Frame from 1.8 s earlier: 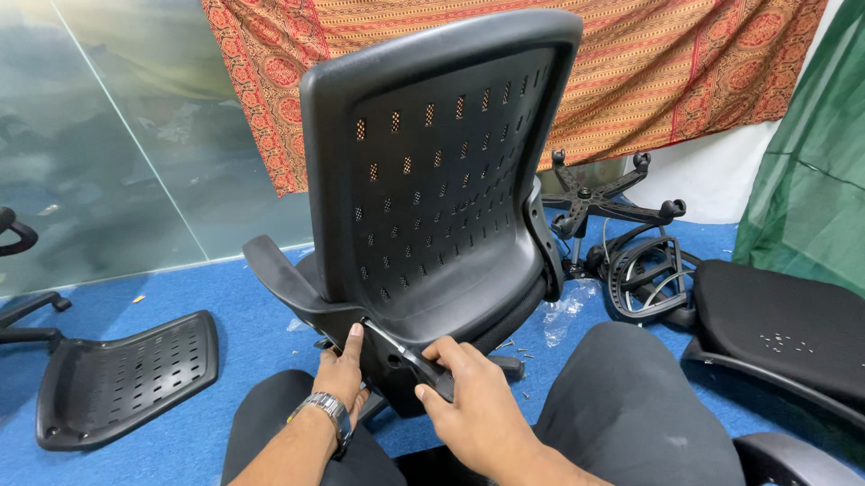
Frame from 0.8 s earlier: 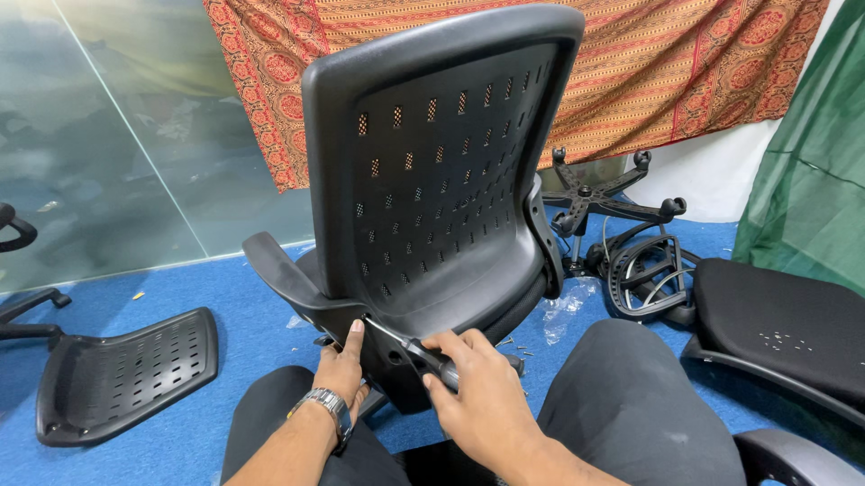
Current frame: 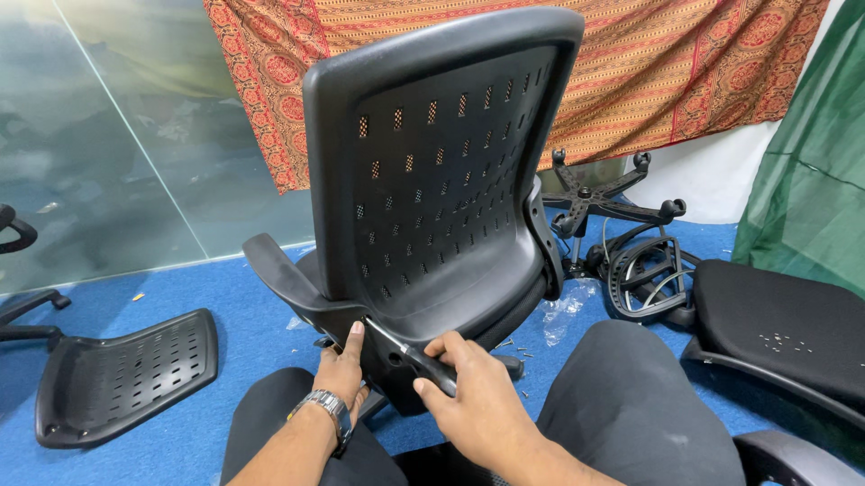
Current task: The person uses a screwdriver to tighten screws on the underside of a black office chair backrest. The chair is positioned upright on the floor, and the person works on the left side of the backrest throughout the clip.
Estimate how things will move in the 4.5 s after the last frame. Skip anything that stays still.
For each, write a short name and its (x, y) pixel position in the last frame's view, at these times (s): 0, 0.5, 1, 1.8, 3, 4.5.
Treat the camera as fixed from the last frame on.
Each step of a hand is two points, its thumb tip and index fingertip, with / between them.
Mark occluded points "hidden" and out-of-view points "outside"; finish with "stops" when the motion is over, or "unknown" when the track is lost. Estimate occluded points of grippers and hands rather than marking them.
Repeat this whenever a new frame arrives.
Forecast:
right hand: (419, 381)/(431, 353) (424, 365)/(425, 361) (428, 355)/(430, 346) (423, 375)/(436, 361) (437, 377)/(430, 343) (428, 379)/(427, 343)

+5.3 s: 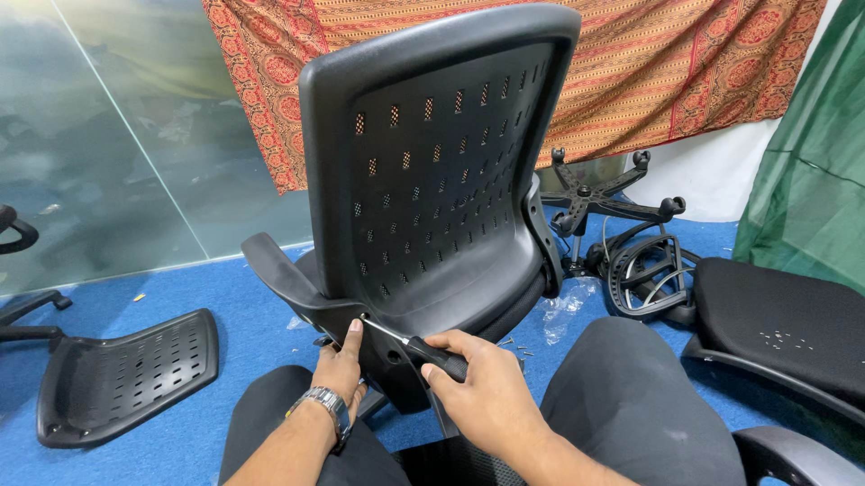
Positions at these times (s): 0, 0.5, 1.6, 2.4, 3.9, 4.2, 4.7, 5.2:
right hand: (426, 370)/(427, 348) (421, 369)/(423, 340) (420, 372)/(422, 344) (436, 387)/(409, 341) (425, 382)/(424, 350) (429, 362)/(433, 367) (422, 375)/(428, 348) (429, 374)/(430, 350)

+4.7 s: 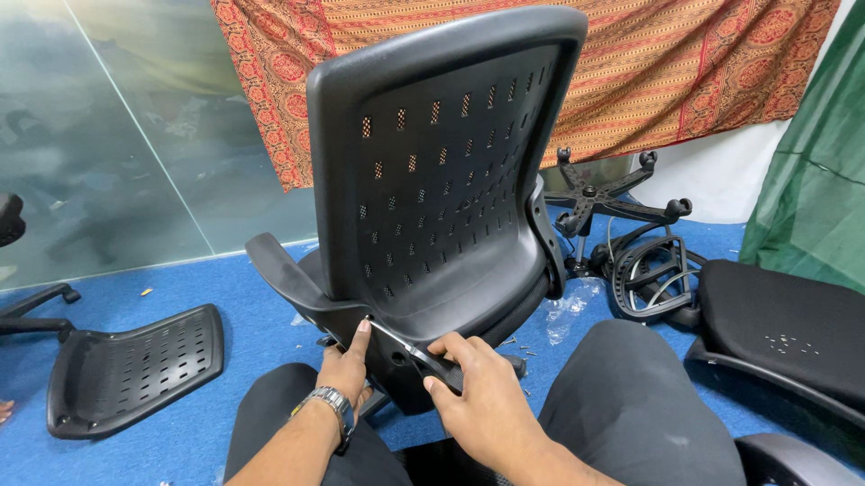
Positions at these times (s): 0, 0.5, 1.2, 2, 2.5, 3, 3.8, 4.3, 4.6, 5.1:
left hand: (366, 320)/(352, 339) (369, 319)/(349, 342) (369, 323)/(351, 348) (366, 324)/(359, 341) (366, 329)/(353, 351) (365, 327)/(341, 361) (367, 326)/(360, 353) (369, 323)/(358, 350) (366, 333)/(370, 347) (356, 329)/(360, 352)
right hand: (427, 379)/(433, 351) (434, 378)/(435, 354) (436, 364)/(444, 359) (424, 379)/(430, 364) (419, 389)/(434, 372) (424, 372)/(426, 381) (432, 390)/(432, 360) (441, 365)/(445, 369) (433, 370)/(436, 357) (429, 381)/(447, 365)

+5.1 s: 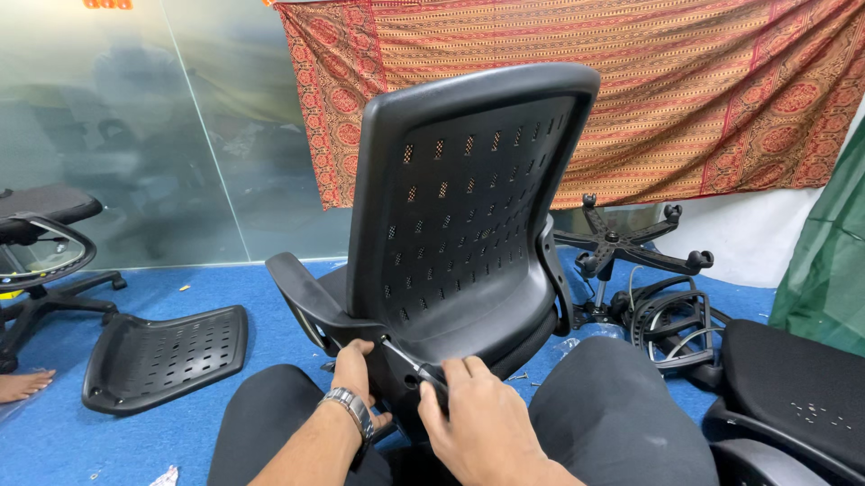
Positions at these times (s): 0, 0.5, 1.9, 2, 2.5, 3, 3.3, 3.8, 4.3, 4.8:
left hand: (371, 340)/(371, 364) (365, 319)/(375, 335) (383, 339)/(371, 349) (383, 339)/(368, 351) (380, 340)/(366, 352) (368, 341)/(363, 353) (370, 343)/(372, 348) (374, 342)/(372, 345) (373, 342)/(372, 349) (363, 312)/(368, 332)
right hand: (433, 393)/(451, 382) (435, 391)/(436, 404) (416, 420)/(443, 407) (420, 414)/(445, 397) (429, 413)/(437, 375) (430, 406)/(433, 417) (436, 417)/(441, 381) (427, 417)/(435, 385) (437, 398)/(442, 371) (444, 394)/(448, 393)

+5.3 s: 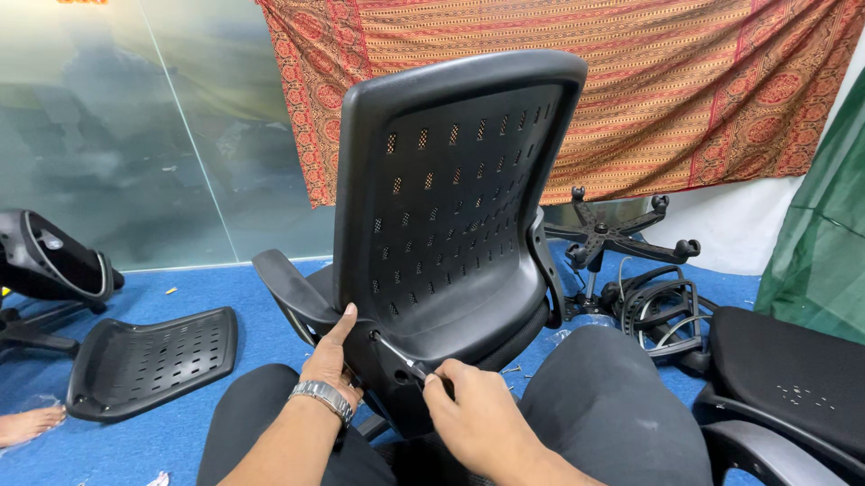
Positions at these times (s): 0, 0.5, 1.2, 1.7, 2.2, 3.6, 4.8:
left hand: (354, 306)/(356, 333) (370, 341)/(360, 342) (372, 337)/(356, 344) (365, 334)/(356, 338) (376, 334)/(353, 342) (375, 330)/(366, 340) (358, 330)/(363, 333)
right hand: (429, 383)/(438, 390) (422, 378)/(429, 389) (424, 379)/(432, 376) (443, 398)/(428, 358) (436, 368)/(438, 390) (429, 386)/(446, 383) (421, 386)/(439, 381)

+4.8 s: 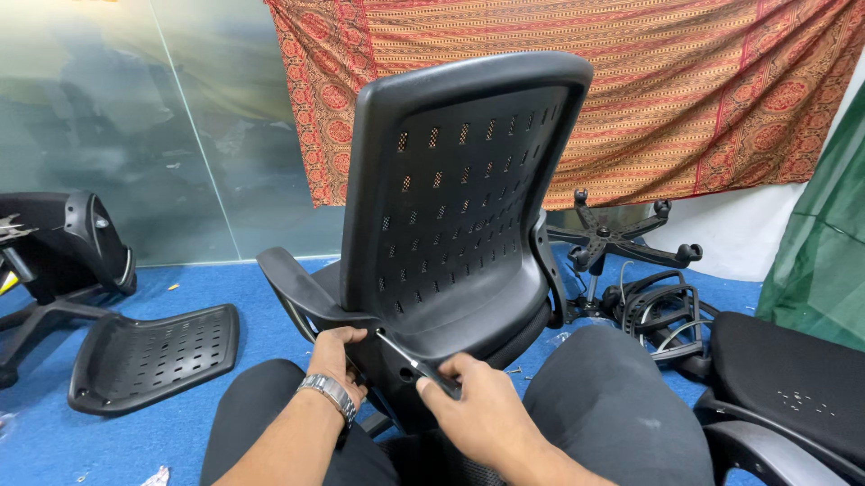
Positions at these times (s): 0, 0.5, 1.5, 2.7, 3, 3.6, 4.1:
left hand: (361, 329)/(365, 332) (363, 332)/(365, 334) (366, 333)/(365, 333) (357, 301)/(361, 328) (371, 312)/(352, 340) (374, 340)/(360, 344) (376, 339)/(361, 345)
right hand: (424, 385)/(441, 380) (427, 384)/(446, 378) (429, 378)/(439, 380) (432, 394)/(441, 360) (445, 376)/(445, 393) (447, 381)/(440, 407) (428, 386)/(447, 382)

